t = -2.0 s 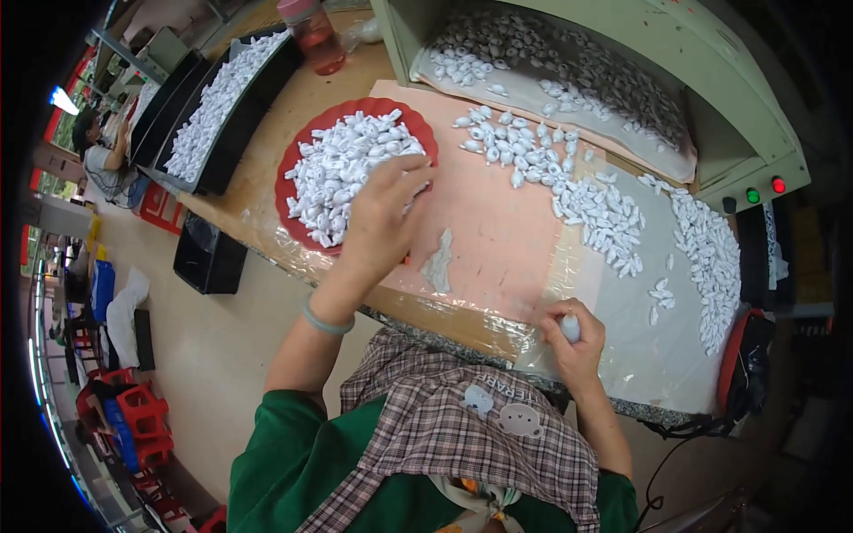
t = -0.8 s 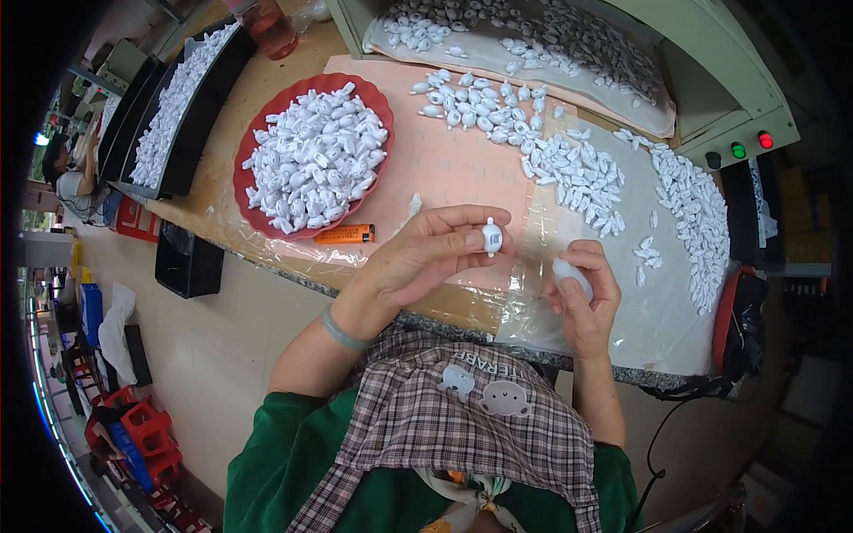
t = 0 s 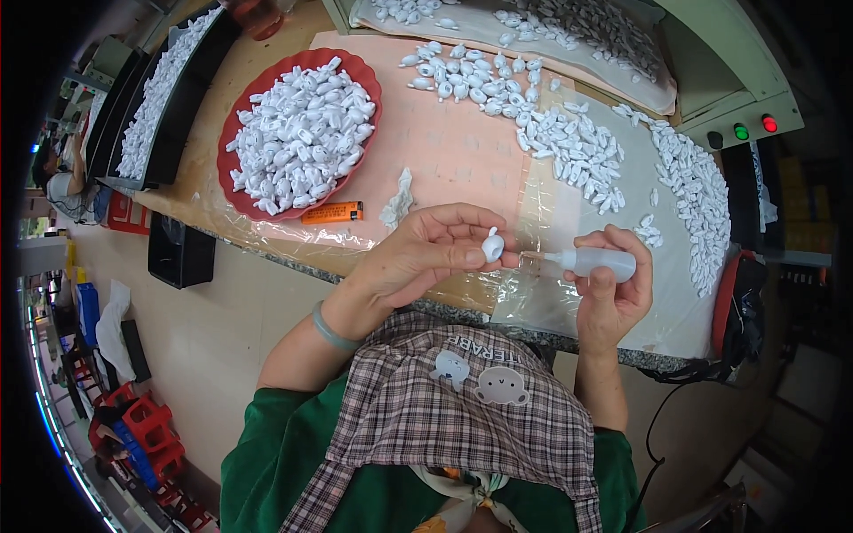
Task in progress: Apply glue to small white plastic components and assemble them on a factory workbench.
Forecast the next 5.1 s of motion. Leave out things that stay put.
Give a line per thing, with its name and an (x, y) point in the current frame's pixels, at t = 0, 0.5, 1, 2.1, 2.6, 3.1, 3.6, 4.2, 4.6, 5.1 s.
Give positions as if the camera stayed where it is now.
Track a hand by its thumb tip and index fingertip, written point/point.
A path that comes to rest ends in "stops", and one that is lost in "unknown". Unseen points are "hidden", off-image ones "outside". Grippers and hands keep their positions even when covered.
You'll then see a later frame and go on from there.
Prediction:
translucent glue bottle: (596, 263) (589, 277) (582, 280) (573, 289) (574, 279) (598, 218) (570, 180) (570, 209) (547, 266) (540, 300)
rounded white plastic body: (493, 245) (495, 249) (494, 253) (487, 254) (486, 248) (476, 247) (465, 245) (470, 243) (478, 250) (480, 281)
small slender white plastic piece: hidden hidden hidden hidden hidden hidden hidden (537, 200) (496, 257) (493, 286)
left hand: (482, 251)/(502, 223) (481, 255)/(504, 229) (482, 257)/(506, 233) (482, 265)/(485, 242) (481, 259)/(482, 237) unknown
right hand: (599, 270)/(611, 228) (596, 291)/(610, 244) (587, 290)/(600, 246) (567, 303)/(594, 264) (570, 287)/(593, 253) (580, 217)/(591, 198) (560, 180)/(569, 167) (546, 209)/(547, 196) (506, 261)/(510, 250) (495, 297)/(506, 287)

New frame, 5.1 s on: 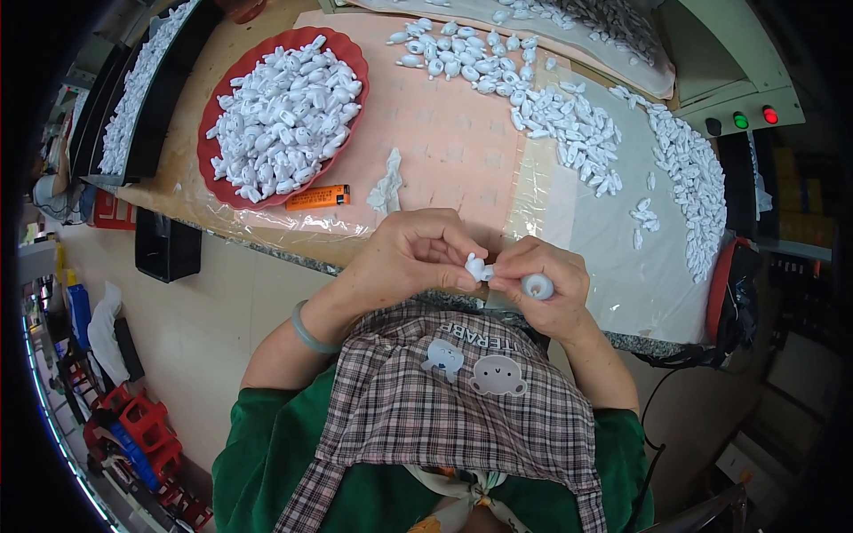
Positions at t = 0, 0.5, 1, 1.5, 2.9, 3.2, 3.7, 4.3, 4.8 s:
translucent glue bottle: (537, 286) (530, 314) (529, 319) (529, 314) (536, 275) (527, 270) (521, 271) (526, 267) (528, 267)
rounded white plastic body: (475, 266) (473, 287) (474, 289) (473, 284) hidden hidden hidden hidden hidden
small slender white plastic piece: (488, 272) (486, 290) (486, 292) (486, 286) hidden hidden hidden hidden hidden
left hand: (472, 286)/(482, 255) (471, 302)/(479, 276) (470, 306)/(478, 281) (471, 300)/(477, 276) (286, 108)/(283, 68) (337, 95)/(340, 61) (276, 101)/(273, 69) (213, 148)/(220, 143) (219, 162)/(230, 148)
right hand: (491, 283)/(502, 273) (489, 295)/(496, 291) (489, 300)/(496, 295) (487, 297)/(494, 289) (512, 257)/(520, 250) (510, 257)/(514, 250) stops

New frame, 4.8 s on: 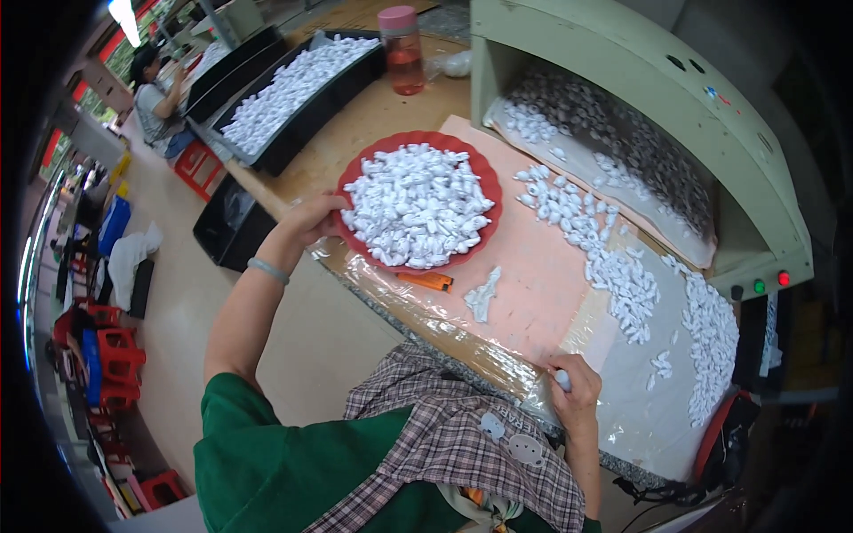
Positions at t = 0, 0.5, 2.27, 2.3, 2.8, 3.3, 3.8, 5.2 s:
translucent glue bottle: (562, 380) (570, 374) (575, 372) (574, 371) (575, 382) (580, 380) (589, 379) (605, 381)
red scalloped plate: (417, 201) (407, 193) (375, 147) (385, 159) (418, 190) stops
rounded white plastic body: hidden hidden hidden hidden hidden hidden (562, 290) (537, 356)
left hand: (345, 206)/(355, 198) (335, 235)/(353, 210) (311, 191)/(325, 165) (324, 201)/(339, 177) (392, 200)/(395, 169) (575, 247)/(589, 240) (557, 298)/(567, 285) (530, 359)/(548, 342)
right hand: (553, 372)/(556, 363) (556, 365)/(559, 361) (569, 355)/(571, 355) (566, 355)/(569, 354) (561, 370)/(567, 367) (568, 365)/(574, 363) (567, 367)/(580, 358) (599, 382)/(617, 362)

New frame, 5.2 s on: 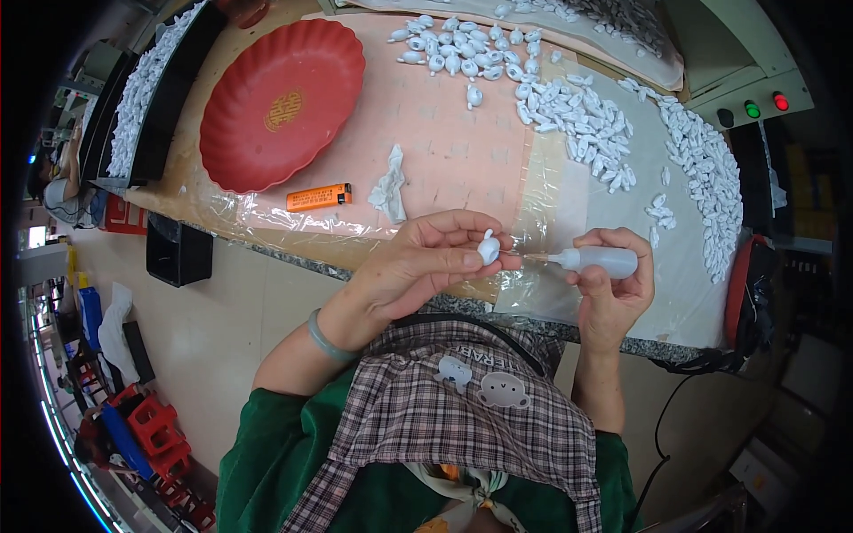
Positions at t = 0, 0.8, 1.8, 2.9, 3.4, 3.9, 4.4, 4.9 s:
translucent glue bottle: (597, 261) (592, 286) (586, 288) (577, 294) (602, 212) (551, 139) (580, 177) (552, 263)
rounded white plastic body: (489, 248) (498, 255) (499, 268) (490, 255) (477, 249) (470, 254) (463, 241) (484, 251)
small slender white plastic piece: hidden hidden hidden hidden hidden hidden (545, 170) (506, 258)
left hand: (478, 255)/(499, 223) (485, 258)/(504, 239) (487, 270)/(508, 249) (487, 262)/(489, 241) (473, 255)/(474, 237) (464, 262)/(468, 242) (457, 249)/(469, 223) (478, 262)/(491, 238)
right hand: (588, 266)/(607, 229) (590, 298)/(610, 254) (585, 299)/(600, 259) (565, 307)/(594, 271) (582, 214)/(598, 192) (565, 144)/(553, 125) (551, 180)/(548, 165) (510, 264)/(517, 253)

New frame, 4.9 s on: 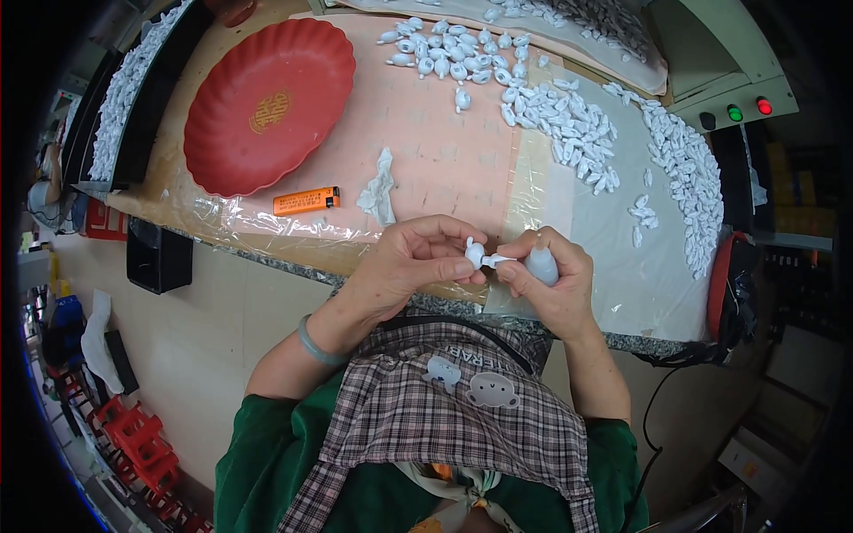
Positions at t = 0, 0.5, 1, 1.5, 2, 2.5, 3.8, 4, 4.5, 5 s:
translucent glue bottle: (541, 264) (537, 297) (529, 317) (528, 301) (533, 294) (526, 286) (579, 247) (582, 249) (595, 252) (589, 274)
rounded white plastic body: (475, 253) (481, 283) (478, 295) (476, 278) (479, 281) (475, 270) (314, 114) stops
small slender white plastic piece: (496, 260) (493, 287) (489, 299) (489, 282) (498, 283) (494, 271) (329, 112) stops
rounded white plastic body: (462, 99) (462, 99) (462, 99) (462, 99) (462, 99) (462, 99) (498, 196) (493, 219) (486, 241) (490, 251)
left hand: (469, 264)/(481, 240) (477, 297)/(487, 264) (475, 312)/(487, 281) (475, 294)/(487, 265) (475, 292)/(486, 268) (459, 277)/(471, 254) (489, 206)/(503, 186) (482, 224)/(503, 202) (469, 243)/(490, 223) (471, 253)/(491, 236)
right hand: (500, 266)/(506, 254) (492, 288)/(502, 279) (489, 300)/(496, 289) (488, 285)/(496, 276) (490, 285)/(503, 273) (487, 279)/(498, 256) (568, 246)/(579, 225) (574, 249)/(577, 228) (604, 260)/(605, 214) (598, 286)/(609, 231)

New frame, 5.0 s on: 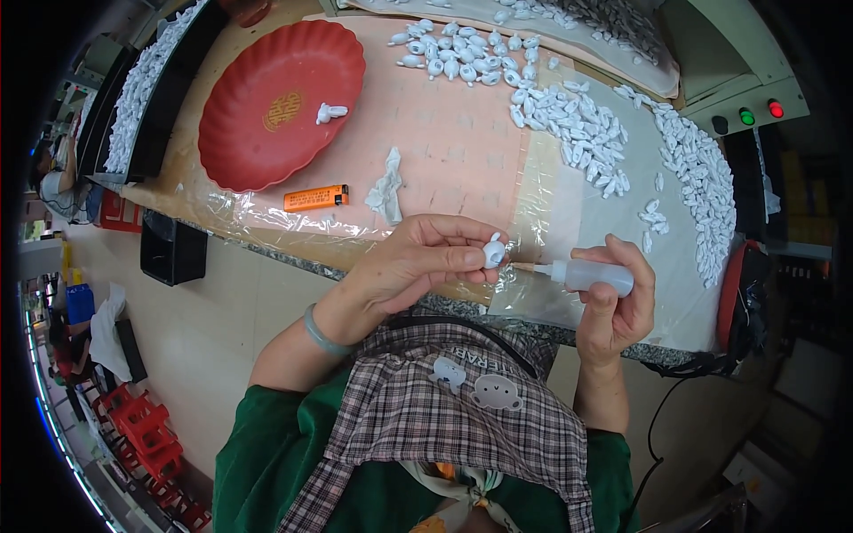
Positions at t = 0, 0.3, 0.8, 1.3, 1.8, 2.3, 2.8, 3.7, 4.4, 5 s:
translucent glue bottle: (592, 276) (587, 276) (585, 279) (581, 289) (580, 283) (576, 284) (590, 209) (522, 135) (510, 177) (538, 200)
rounded white plastic body: (493, 251) (494, 250) (492, 263) (488, 263) (486, 260) (480, 250) (465, 242) (452, 247) (441, 234) (420, 218)
left hand: (475, 252)/(496, 236) (476, 252)/(497, 237) (481, 263)/(497, 249) (480, 266)/(484, 253) (479, 263)/(485, 252) (476, 256)/(480, 242) (461, 247)/(465, 233) (452, 254)/(459, 238) (443, 243)/(449, 224) (424, 235)/(443, 211)
right hand: (600, 288)/(614, 233) (591, 288)/(608, 235) (592, 292)/(604, 242) (578, 309)/(603, 258) (580, 301)/(603, 254) (574, 299)/(598, 255) (568, 215)/(585, 188) (516, 133)/(524, 123) (507, 174)/(495, 161) (495, 196)/(498, 192)

